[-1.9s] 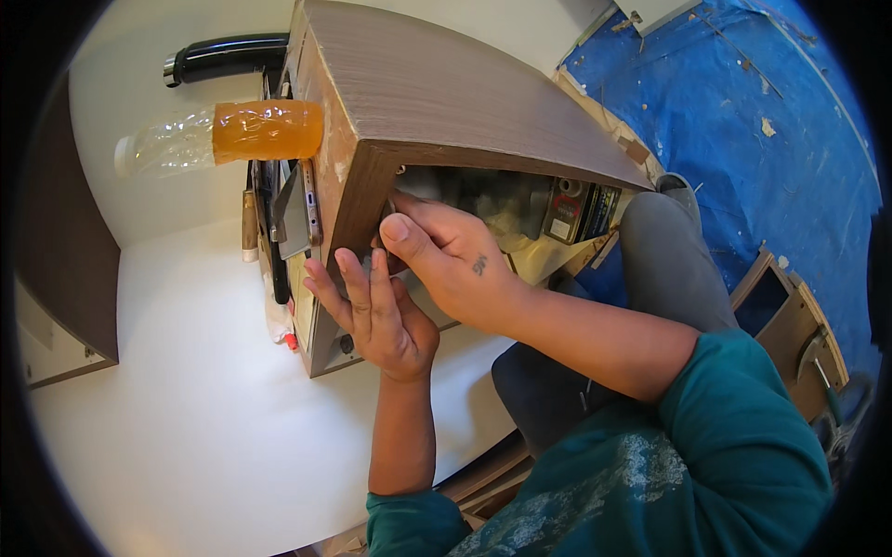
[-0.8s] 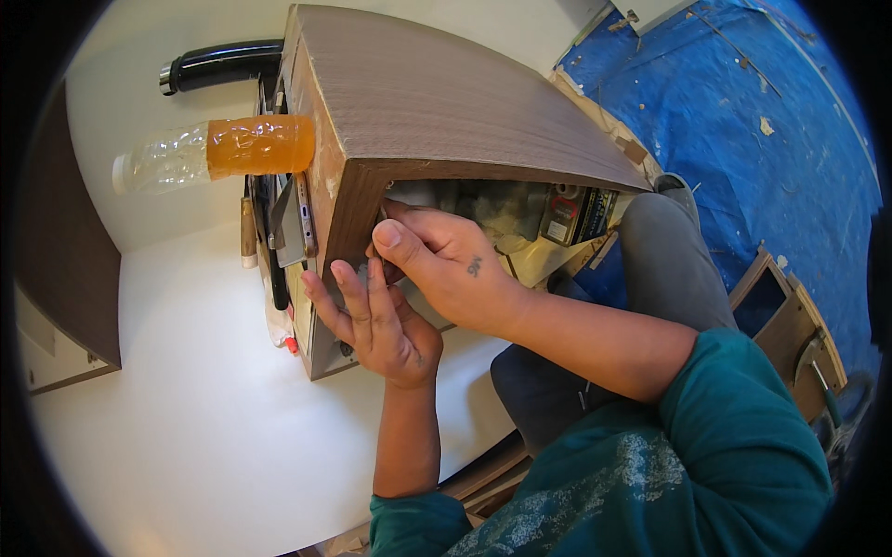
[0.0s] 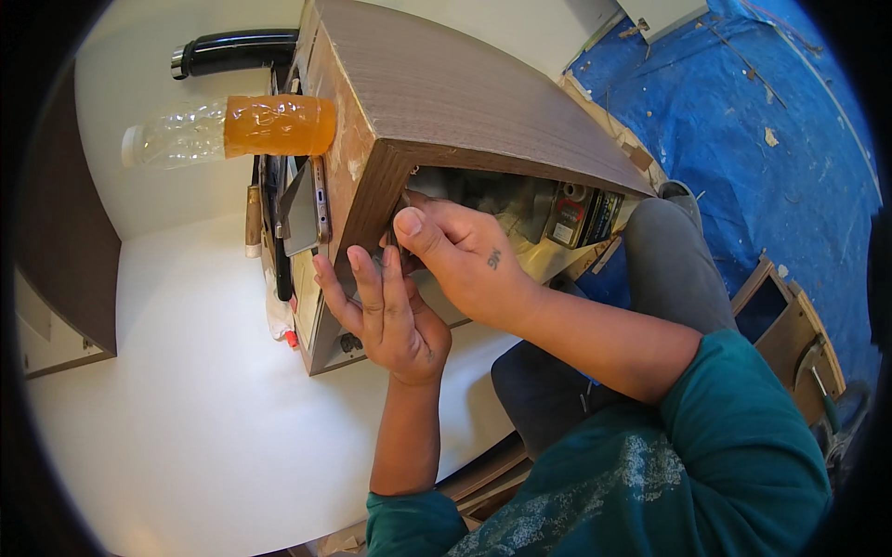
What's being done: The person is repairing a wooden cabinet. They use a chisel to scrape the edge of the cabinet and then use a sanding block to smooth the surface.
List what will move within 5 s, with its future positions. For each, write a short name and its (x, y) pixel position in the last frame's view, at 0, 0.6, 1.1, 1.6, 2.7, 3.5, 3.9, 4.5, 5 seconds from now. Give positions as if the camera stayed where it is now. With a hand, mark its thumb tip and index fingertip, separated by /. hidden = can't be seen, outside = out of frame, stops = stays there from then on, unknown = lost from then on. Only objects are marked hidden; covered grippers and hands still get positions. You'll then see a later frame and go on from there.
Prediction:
flat metal MaxSell chisel blade: (392, 237) (403, 222) (434, 327) (477, 388) (503, 398) (554, 338) (675, 275) stops
left hand: (395, 281)/(390, 247) (402, 267)/(392, 229) (434, 358)/(426, 333) (479, 405)/(469, 387) (502, 405)/(496, 388) (538, 369)/(548, 344) (422, 246)/(427, 173) (430, 210)/(447, 139) (468, 249)/(500, 224)
right hand: (404, 210)/(386, 236) (409, 189)/(405, 234) (442, 172)/(419, 177) (434, 137)/(436, 150) (435, 129)/(435, 130) (563, 352)/(553, 352) (684, 263)/(661, 266) (677, 257)/(660, 263) (660, 262)/(659, 262)

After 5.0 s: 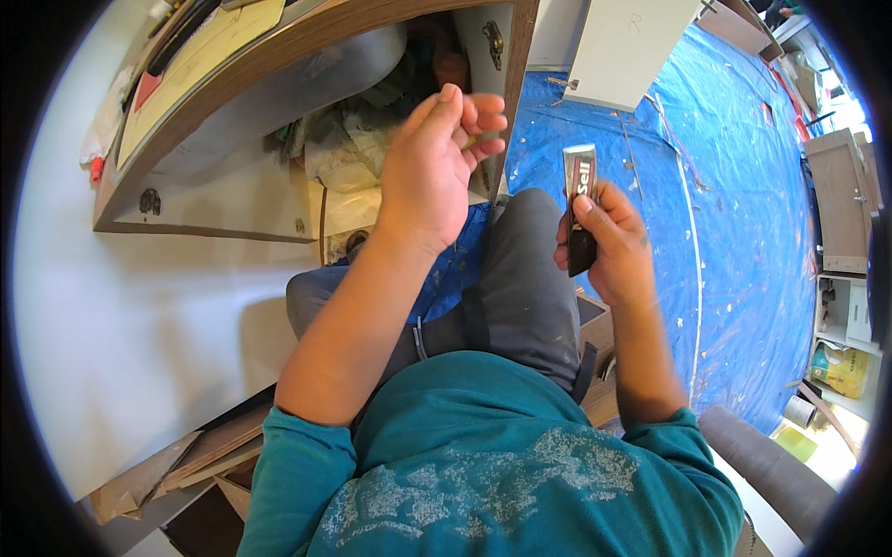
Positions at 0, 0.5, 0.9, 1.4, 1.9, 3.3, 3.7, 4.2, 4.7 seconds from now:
flat metal MaxSell chisel blade: (580, 209) (543, 71) (550, 55) (550, 53) (553, 53) (475, 98) (426, 76) (427, 59) (406, 54)
left hand: (454, 91)/(487, 94) (531, 46)/(554, 71) (540, 39)/(551, 64) (531, 25)/(551, 49) (534, 28)/(548, 45) (470, 93)/(437, 59) (421, 115)/(376, 50) (431, 87)/(405, 35) (394, 88)/(364, 54)
right hand: (578, 197)/(568, 202) (544, 91)/(551, 71) (555, 87)/(554, 36) (547, 79)/(551, 34) (548, 77)/(552, 40) (517, 68)/(450, 57) (474, 48)/(404, 46) (482, 30)/(415, 26) (471, 31)/(394, 35)

